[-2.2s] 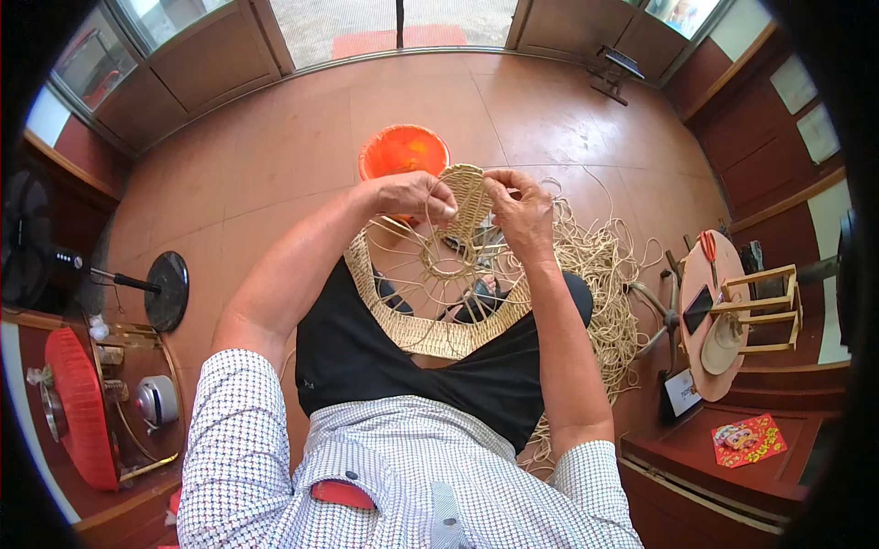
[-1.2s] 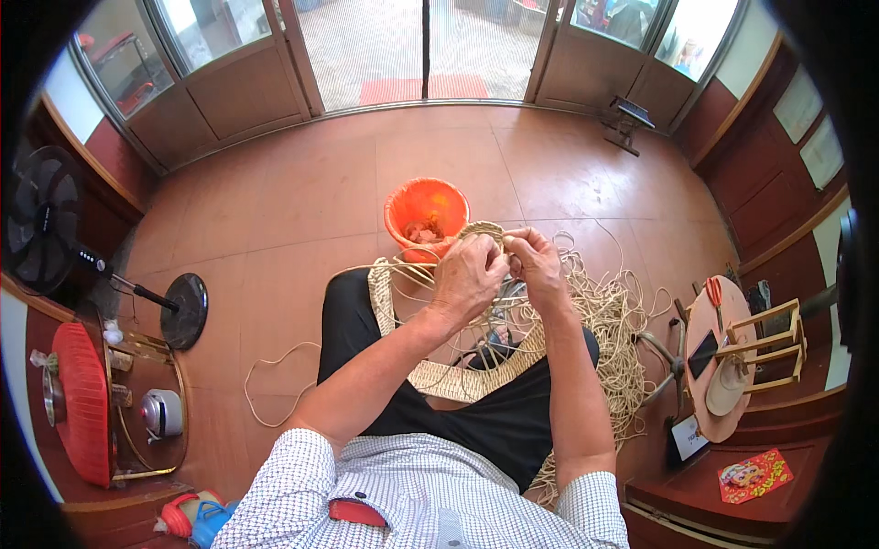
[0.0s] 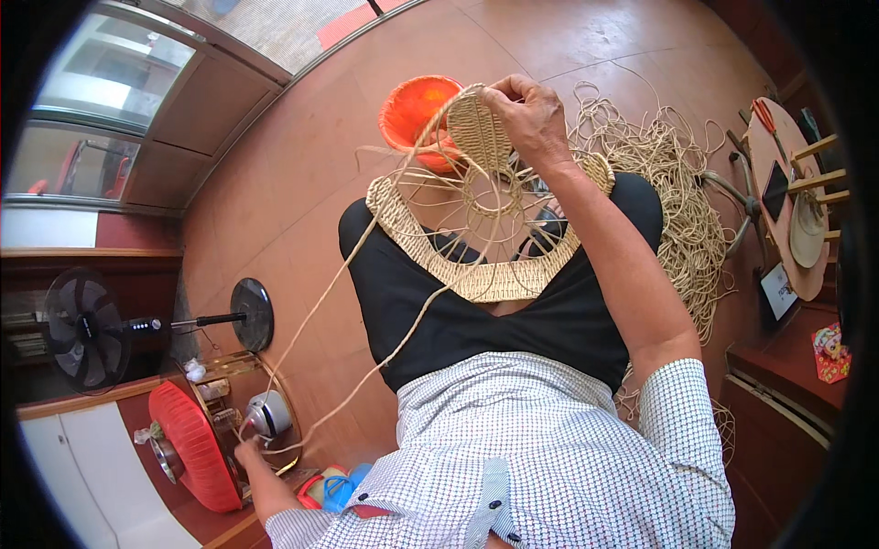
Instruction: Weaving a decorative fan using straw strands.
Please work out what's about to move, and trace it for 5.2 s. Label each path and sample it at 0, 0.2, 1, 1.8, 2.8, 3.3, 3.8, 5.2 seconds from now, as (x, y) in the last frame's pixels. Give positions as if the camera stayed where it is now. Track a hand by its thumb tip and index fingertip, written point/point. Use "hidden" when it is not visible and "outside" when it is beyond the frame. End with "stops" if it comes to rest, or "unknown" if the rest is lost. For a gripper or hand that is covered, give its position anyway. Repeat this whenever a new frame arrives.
woven straw fan on wire frame: (492, 192) (498, 192) (493, 192) (497, 216) (487, 192) (496, 189) (494, 191) (489, 192)
long straw weaving strand: (330, 288) (417, 337) (334, 317) (330, 347) (300, 348) (361, 260) (332, 285) (442, 116)
left hand: (259, 436)/(254, 444) (286, 356)/(275, 349) (213, 418)/(217, 424) (519, 129)/(509, 130) (480, 66)/(510, 78) (321, 349)/(318, 358) (282, 380)/(271, 366) (441, 116)/(432, 101)

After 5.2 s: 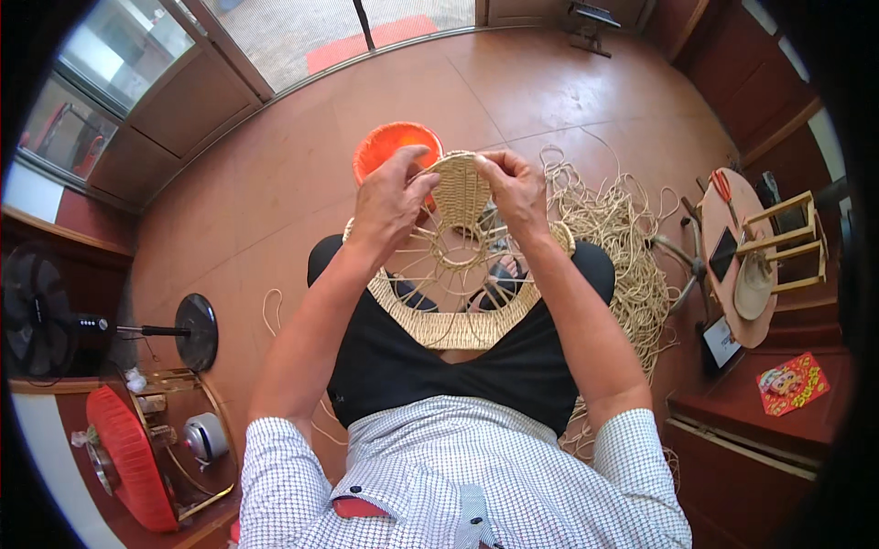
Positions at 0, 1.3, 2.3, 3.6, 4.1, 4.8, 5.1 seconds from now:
long straw weaving strand: (429, 169) (428, 199) (397, 226) (475, 279) (332, 290) (335, 285) (392, 303)
left hand: (429, 170)/(421, 153) (437, 192)/(441, 205) (444, 263)/(426, 265) (468, 302)/(482, 312) (201, 332)/(223, 348) (255, 330)/(252, 313) (352, 328)/(353, 325)
right hand: (476, 159)/(474, 163) (483, 168)/(478, 168) (460, 260)/(450, 239) (483, 256)/(482, 241) (472, 242)/(481, 233) (474, 239)/(481, 232) (476, 235)/(480, 231)

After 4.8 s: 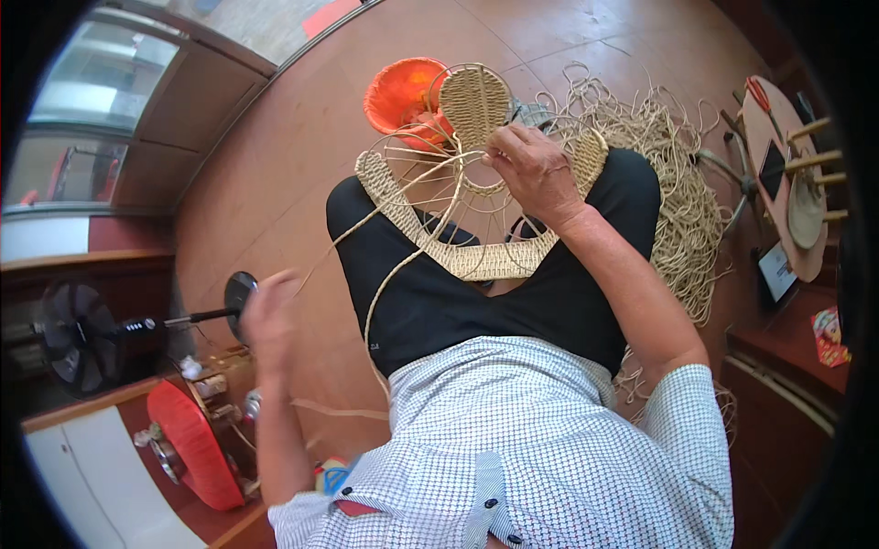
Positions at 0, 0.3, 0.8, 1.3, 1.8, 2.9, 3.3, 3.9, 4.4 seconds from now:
long straw weaving strand: (350, 229) (417, 240) (378, 203) (374, 123) (401, 129) (426, 137) (432, 139) (421, 241) (341, 290)
left hand: (281, 292)/(277, 276) (378, 273)/(380, 269) (349, 251)/(358, 246) (453, 84)/(469, 86) (475, 119)/(457, 97) (480, 172)/(474, 128) (484, 189)/(486, 155) (357, 311)/(349, 286) (175, 442)/(194, 453)

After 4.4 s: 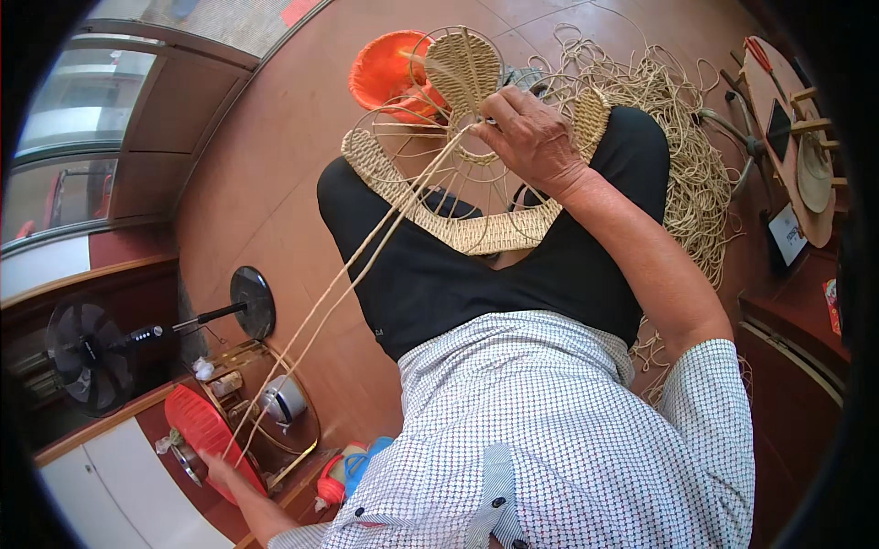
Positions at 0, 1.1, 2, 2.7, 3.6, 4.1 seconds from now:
long straw weaving strand: (350, 272) (320, 324) (378, 105) (392, 154) (412, 189) (463, 172)
left hand: (200, 442)/(219, 451) (219, 379)/(214, 380) (473, 54)/(470, 51) (462, 102)/(440, 71) (478, 135)/(480, 99) (463, 193)/(457, 168)

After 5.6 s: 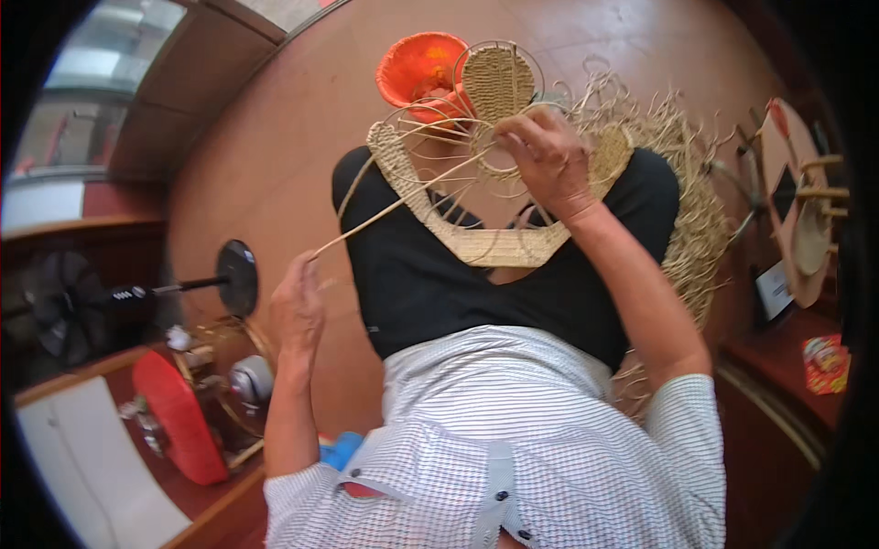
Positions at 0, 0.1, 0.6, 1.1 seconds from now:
long straw weaving strand: (391, 207) (314, 233) (365, 175) (374, 180)
left hand: (312, 265)/(311, 256) (243, 293)/(241, 288) (426, 233)/(431, 212) (511, 192)/(498, 161)

